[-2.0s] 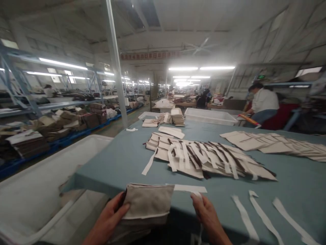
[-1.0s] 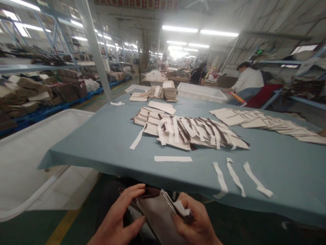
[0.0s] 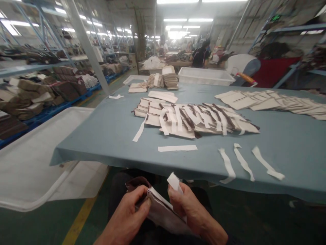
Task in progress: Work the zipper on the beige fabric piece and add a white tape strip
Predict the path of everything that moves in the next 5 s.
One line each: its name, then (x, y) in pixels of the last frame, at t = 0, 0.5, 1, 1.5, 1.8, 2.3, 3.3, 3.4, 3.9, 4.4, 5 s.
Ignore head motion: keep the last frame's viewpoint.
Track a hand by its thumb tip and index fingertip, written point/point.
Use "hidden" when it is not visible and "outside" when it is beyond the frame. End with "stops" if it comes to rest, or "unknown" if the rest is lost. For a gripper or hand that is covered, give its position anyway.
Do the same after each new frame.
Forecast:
beige fabric pouch with brown lining: (160, 211) (167, 220) (162, 220) (158, 216) (155, 212) (164, 218) (160, 225) (159, 224) (159, 229) (154, 220) (161, 217)
white tape strip: (175, 184) (168, 188) (163, 189) (163, 191) (163, 193) (170, 191) (151, 204) (150, 199) (145, 199) (166, 185) (165, 194)
left hand: (152, 198)/(153, 208) (161, 199)/(161, 211) (157, 199)/(154, 210) (153, 199)/(155, 207) (154, 198)/(155, 207) (156, 200)/(156, 212) (151, 205)/(150, 214) (150, 204)/(150, 213) (145, 213)/(143, 223) (154, 192)/(149, 207) (162, 192)/(159, 204)
right hand: (166, 193)/(171, 198) (162, 202)/(159, 203) (153, 199)/(156, 204) (154, 196)/(154, 199) (154, 198)/(158, 201) (158, 199)/(160, 200) (155, 198)/(156, 201) (155, 199)/(153, 201) (153, 204)/(156, 206) (161, 187)/(163, 199) (167, 191)/(169, 216)

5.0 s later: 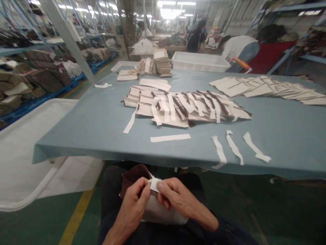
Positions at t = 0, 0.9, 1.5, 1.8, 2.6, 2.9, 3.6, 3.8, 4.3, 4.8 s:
beige fabric pouch with brown lining: (152, 208) (147, 212) (149, 208) (149, 207) (147, 205) stops
white tape strip: (156, 185) (148, 186) (155, 188) (157, 188) (160, 191) (160, 192) (160, 191) (160, 191) (160, 194) (158, 194)
left hand: (153, 183)/(151, 195) (149, 186)/(147, 196) (150, 186)/(150, 197) (149, 185)/(150, 197) (148, 185)/(149, 199) (147, 184)/(148, 200) (146, 185)/(148, 200) (147, 185)/(148, 200) (146, 186)/(146, 200) (151, 194)/(151, 199)
right hand: (157, 182)/(160, 206) (153, 188)/(148, 189) (154, 189)/(150, 181) (156, 185)/(157, 190) (156, 186)/(159, 192) (156, 187)/(158, 194) (153, 187)/(158, 195) (153, 186)/(158, 195) stops

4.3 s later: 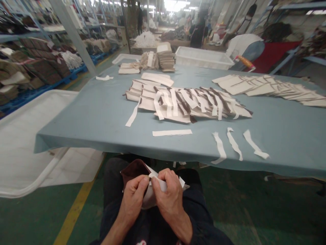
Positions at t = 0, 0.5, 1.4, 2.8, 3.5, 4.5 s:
beige fabric pouch with brown lining: (148, 193) (148, 193) (149, 192) (154, 199) (151, 190) (154, 209)
white tape strip: (161, 184) (160, 183) (159, 188) (157, 186) (158, 180) (164, 218)
left hand: (148, 176)/(148, 190) (153, 184)/(153, 188) (149, 187)/(151, 193) (159, 186)/(159, 189) (152, 169)/(151, 174) (154, 180)/(151, 189)
right hand: (156, 177)/(160, 185) (155, 178)/(159, 187) (152, 184)/(155, 188) (159, 172)/(156, 180) (166, 188)/(166, 190) (147, 202)/(165, 187)

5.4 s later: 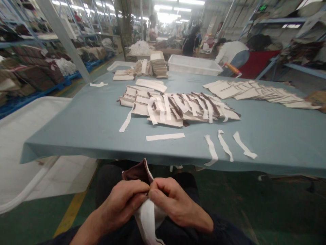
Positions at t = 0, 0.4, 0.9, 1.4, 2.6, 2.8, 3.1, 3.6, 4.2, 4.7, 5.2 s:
beige fabric pouch with brown lining: (148, 208) (144, 218) (145, 210) (144, 214) (146, 207) (143, 210) (140, 207) (154, 217) (159, 208) (161, 207) (164, 205)
white tape strip: (148, 221) (153, 232) outside (155, 237) hidden hidden hidden (166, 239) (191, 207) (188, 203) (190, 200)
left hand: (142, 192)/(143, 198) (144, 205)/(146, 212) (159, 224)/(133, 232) (149, 207)/(129, 223) unknown
right hand: (146, 194)/(157, 204) (150, 214)/(159, 212) outside/(160, 231) (152, 205)/(157, 214) outside/(172, 228) (172, 238)/(170, 225) (172, 224)/(169, 217) (165, 223)/(169, 225) (181, 165)/(196, 178) (178, 161)/(188, 173) (178, 159)/(187, 171)

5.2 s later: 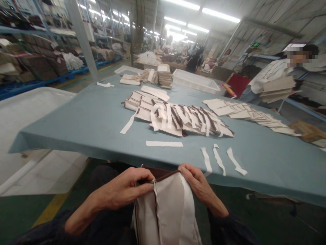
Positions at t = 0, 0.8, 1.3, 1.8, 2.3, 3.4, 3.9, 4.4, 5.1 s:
beige fabric pouch with brown lining: (163, 210) (159, 204) (156, 208) (155, 214) (152, 215) (150, 215) (151, 214) (153, 215) (155, 219)
white tape strip: (188, 206) (178, 200) (181, 219) hidden hidden hidden hidden hidden hidden
left hand: (153, 187)/(151, 192) (146, 185)/(139, 192) (146, 187)/(142, 194) (144, 193)/(140, 200) (148, 191)/(140, 200) (141, 190)/(141, 194) (140, 188)/(140, 193) (140, 187)/(140, 194) (151, 195)/(154, 200)
right hand: (179, 166)/(185, 179) (170, 163)/(177, 174) (158, 180)/(163, 179) (149, 192)/(153, 193) (150, 192)/(152, 193) (151, 190)/(154, 193) (151, 190)/(153, 193) (152, 190)/(153, 193) (155, 196)/(156, 196)

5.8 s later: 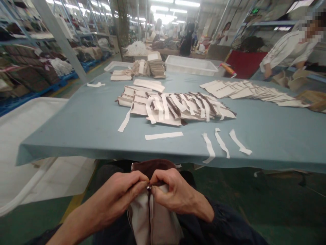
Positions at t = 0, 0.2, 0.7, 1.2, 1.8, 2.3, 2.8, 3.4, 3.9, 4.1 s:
beige fabric pouch with brown lining: (153, 212) (153, 213) (155, 212) (155, 213) (158, 215) (156, 212) (158, 212) (146, 199) (143, 199) (146, 202)
white tape strip: hidden hidden hidden hidden (160, 212) hidden hidden (158, 202) (154, 205) (156, 209)
left hand: (144, 185)/(146, 194) (146, 188)/(143, 199) (149, 187)/(138, 197) (143, 192)/(137, 197) (157, 186)/(150, 201) (142, 175)/(142, 195) (150, 194)/(129, 204) (122, 170)/(105, 180) (122, 171)/(108, 183) (124, 173)/(108, 183)
right hand: (156, 191)/(154, 193) (155, 192)/(154, 194) (154, 192)/(153, 194) (155, 191)/(154, 196) (157, 170)/(160, 189) (155, 168)/(157, 187) (159, 169)/(161, 186) (164, 159)/(165, 180) (153, 181)/(169, 190) (153, 181)/(171, 191)

